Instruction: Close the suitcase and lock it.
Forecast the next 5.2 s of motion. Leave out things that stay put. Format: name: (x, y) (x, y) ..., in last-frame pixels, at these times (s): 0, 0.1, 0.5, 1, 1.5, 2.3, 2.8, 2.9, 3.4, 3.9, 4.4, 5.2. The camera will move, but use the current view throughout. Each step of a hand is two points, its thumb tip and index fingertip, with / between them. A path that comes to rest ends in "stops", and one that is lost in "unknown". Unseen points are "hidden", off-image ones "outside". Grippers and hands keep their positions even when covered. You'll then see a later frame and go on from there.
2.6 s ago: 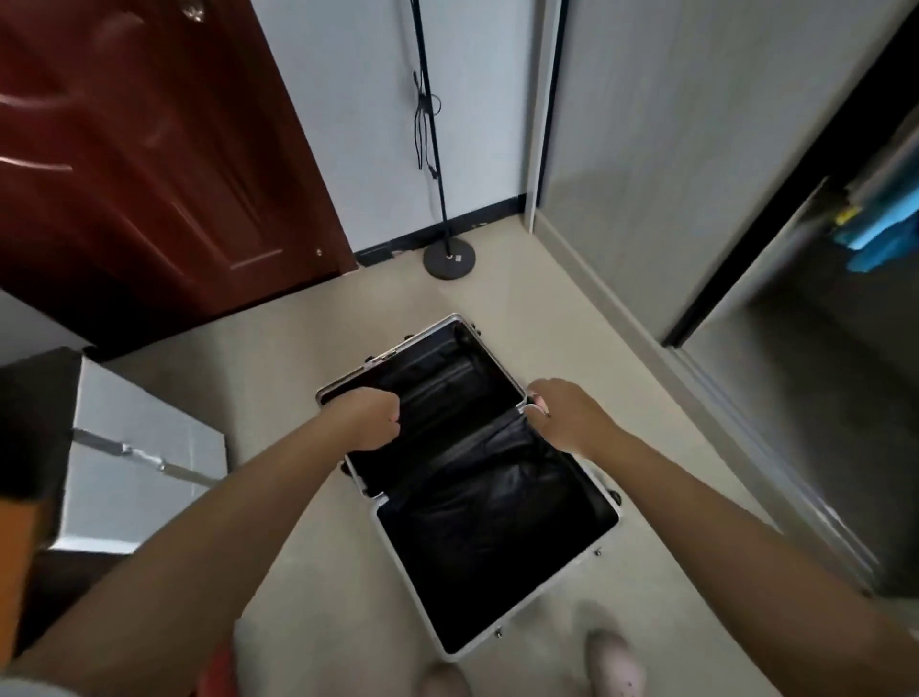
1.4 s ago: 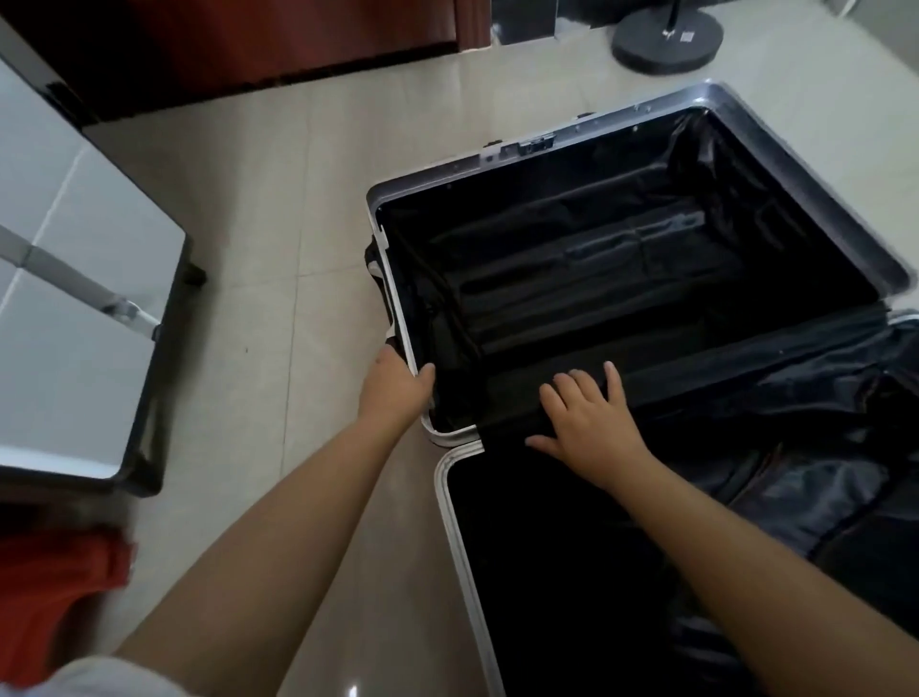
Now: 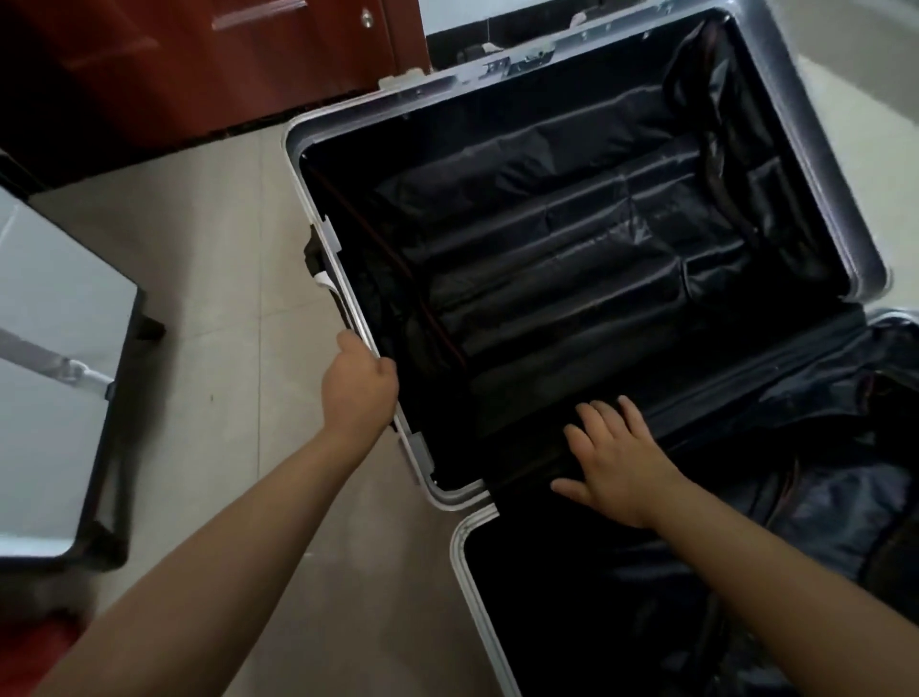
black hard-shell suitcase: (661, 410) (677, 433) (685, 420) (687, 421) (697, 410) hidden hidden hidden hidden outside outside outside
left hand: (374, 354)/(362, 352) (385, 386)/(372, 385) (388, 393)/(377, 391) (384, 420)/(366, 406) (397, 382)/(362, 391) (446, 156)/(446, 143) outside (458, 19)/outside (864, 424)/outside (710, 506)/(740, 477) outside/(732, 606) (729, 641)/(683, 558)
right hand: (558, 486)/(598, 475) (565, 502)/(616, 500) (581, 508)/(583, 455) (417, 77)/outside (422, 82)/(400, 47) outside unknown

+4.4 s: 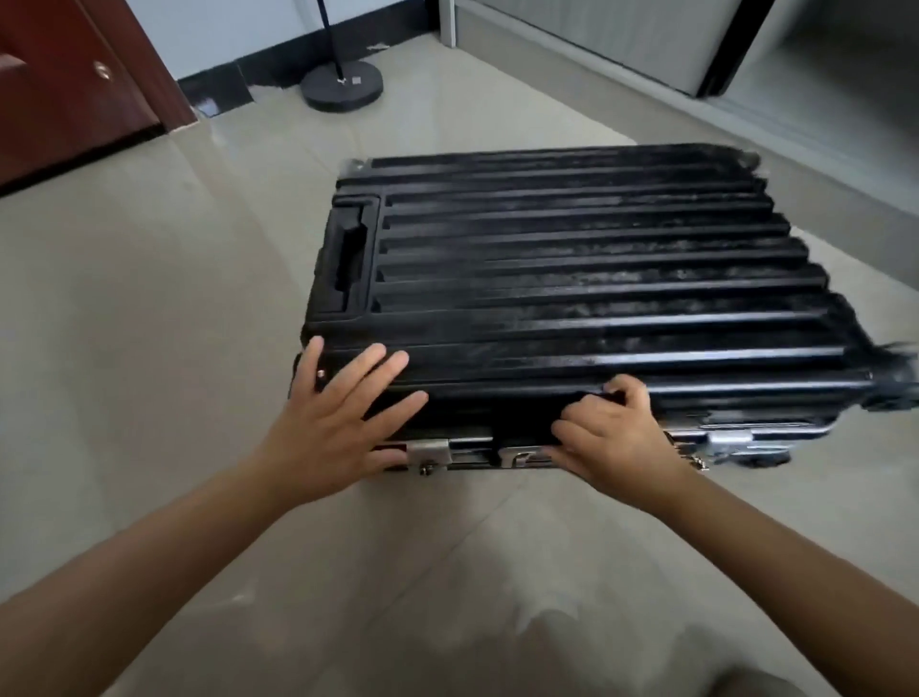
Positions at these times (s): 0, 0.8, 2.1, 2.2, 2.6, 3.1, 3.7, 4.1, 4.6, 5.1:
black hard-shell suitcase: (574, 295) (565, 293) (545, 222) (541, 222) (529, 232) (529, 225) (531, 214) stops
left hand: (415, 435)/(418, 380) (435, 406)/(397, 372) (434, 360)/(440, 302) (439, 337)/(439, 302) (517, 310)/(507, 264) (502, 325)/(525, 267) (513, 300)/(525, 256) (443, 327)/(438, 289) stops
right hand: (532, 424)/(563, 424) (599, 506)/(612, 522) (609, 400)/(591, 359) (610, 364)/(592, 354) (675, 287)/(684, 289) (659, 319)/(661, 314) (615, 334)/(631, 309) (479, 395)/(492, 377) (477, 371)/(507, 385) (485, 366)/(498, 375)

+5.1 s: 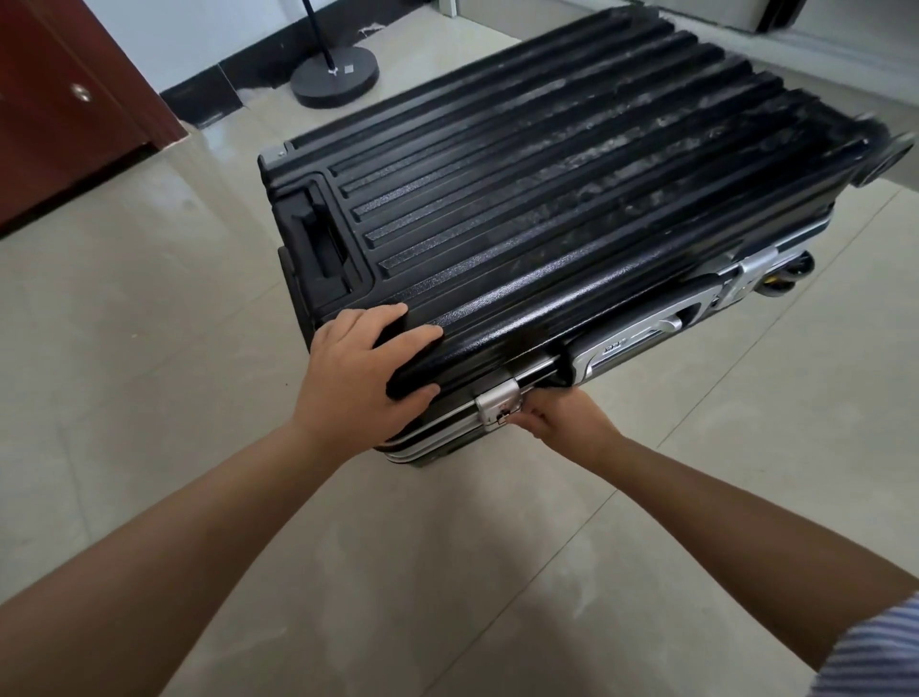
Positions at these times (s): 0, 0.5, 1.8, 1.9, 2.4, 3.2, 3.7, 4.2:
black hard-shell suitcase: (553, 216) (551, 216) (546, 217) (547, 216) (549, 219) (536, 230) (547, 214) (555, 215)
left hand: (434, 377)/(434, 324) (431, 373)/(429, 322) (401, 409)/(395, 357) (406, 401)/(397, 353) (399, 410)/(395, 361) (491, 365)/(463, 311) (519, 350)/(465, 323) (470, 374)/(462, 317)
right hand: (505, 407)/(523, 413) (499, 419)/(518, 404) (494, 424)/(515, 403) (492, 419)/(515, 398) (490, 407)/(514, 392) (743, 279)/(740, 269) (720, 285)/(745, 292) (667, 300)/(627, 326)

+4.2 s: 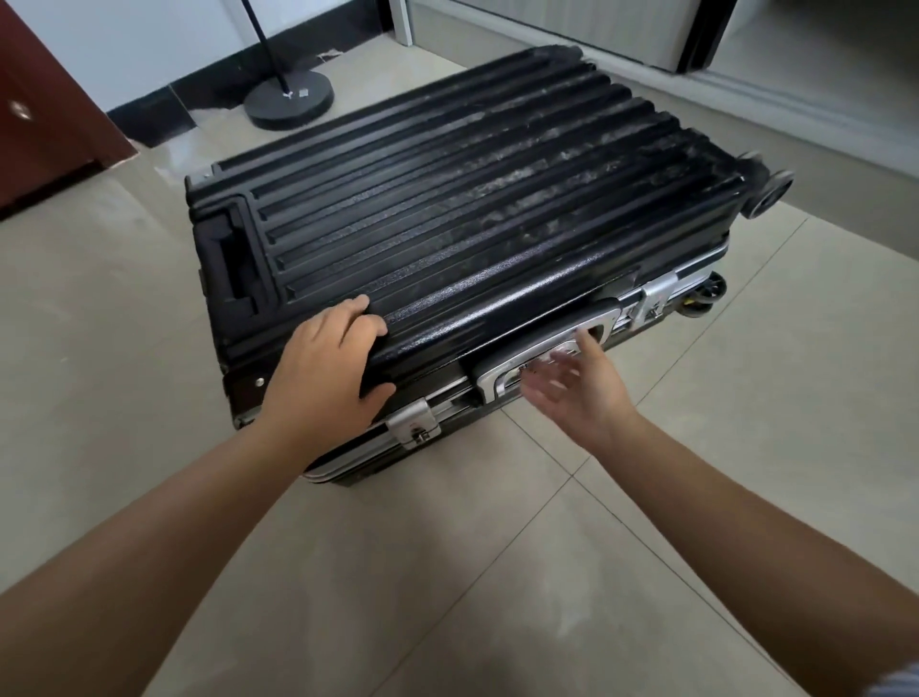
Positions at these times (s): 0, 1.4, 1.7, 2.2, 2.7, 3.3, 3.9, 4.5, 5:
black hard-shell suitcase: (459, 244) (450, 253) (457, 250) (455, 254) (451, 257) (458, 258) (461, 254) (455, 273) (458, 275)
left hand: (379, 400)/(370, 343) (411, 476)/(415, 410) (413, 495)/(417, 422) (396, 467)/(400, 429) (408, 485)/(416, 478) (405, 448)/(402, 445) (357, 442)/(349, 436) (352, 461)/(340, 432) (338, 405)/(295, 338)
right hand: (571, 325)/(538, 349) (516, 393)/(522, 403) (520, 396)/(526, 404) (503, 350)/(510, 364) (504, 357)/(511, 368) (507, 358)/(512, 368) (512, 255)/(517, 280) (517, 422)/(521, 429) (503, 381)/(515, 382)

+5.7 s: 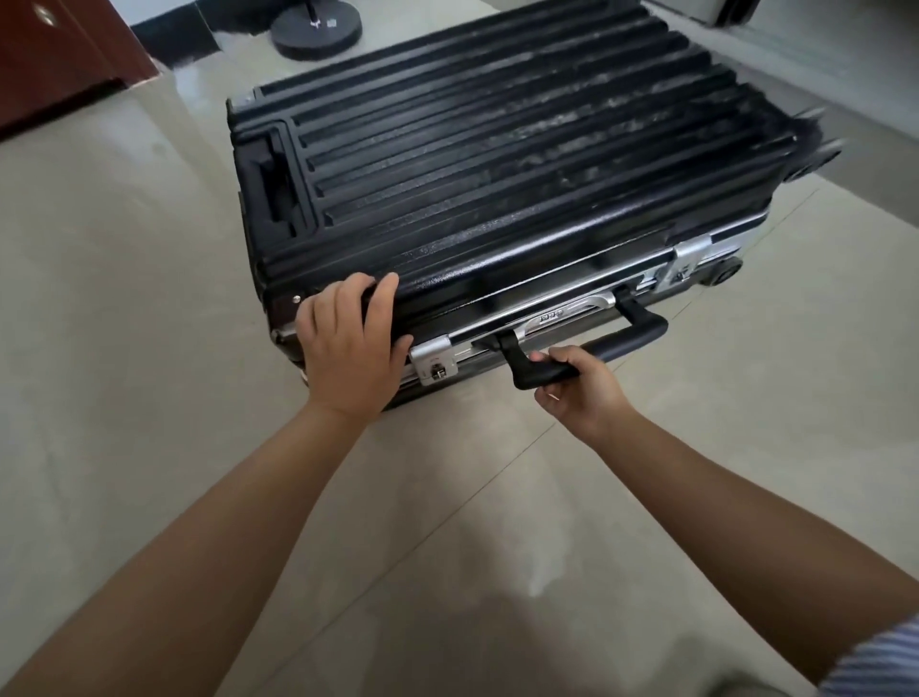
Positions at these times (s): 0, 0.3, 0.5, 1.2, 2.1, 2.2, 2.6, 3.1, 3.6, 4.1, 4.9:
black hard-shell suitcase: (503, 187) (509, 191) (506, 184) (485, 195) (495, 191) (494, 185) (505, 182) (506, 168) (392, 193) (380, 244) (419, 281)
left hand: (395, 334)/(377, 277) (400, 342)/(378, 282) (387, 340)/(373, 281) (364, 340)/(374, 284) (521, 262)/(497, 250) (515, 270)/(495, 251) (533, 266)/(504, 257) (245, 287)/(245, 274) (209, 333)/(223, 325) (264, 287)/(261, 281) (262, 367)/(237, 368)
right hand: (543, 357)/(546, 360) (532, 368)/(530, 401) (455, 434)/(453, 445) (436, 381)/(422, 382) (633, 302)/(641, 277) (640, 296)/(641, 281) (669, 307)/(661, 285) (424, 254)/(410, 251) (243, 219)/(273, 194) (297, 243)/(281, 229) (262, 325)/(278, 307)

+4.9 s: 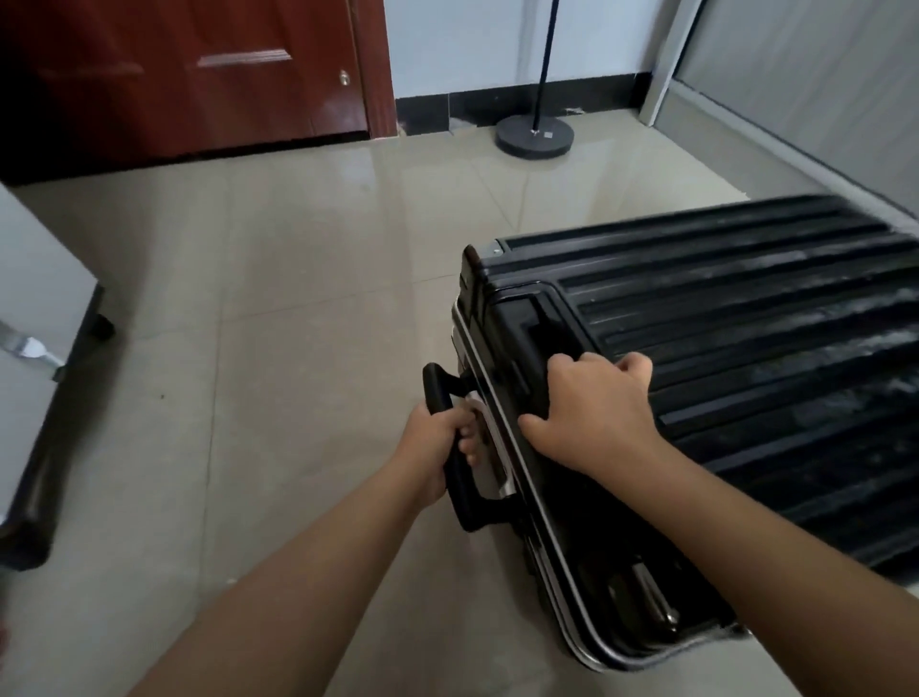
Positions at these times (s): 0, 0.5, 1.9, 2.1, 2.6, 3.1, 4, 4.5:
black hard-shell suitcase: (704, 417) outside hidden hidden hidden hidden hidden hidden
left hand: (472, 426)/(465, 423) (603, 290)/(596, 256) unknown
right hand: (521, 397)/(551, 390) (767, 223)/(784, 210) unknown

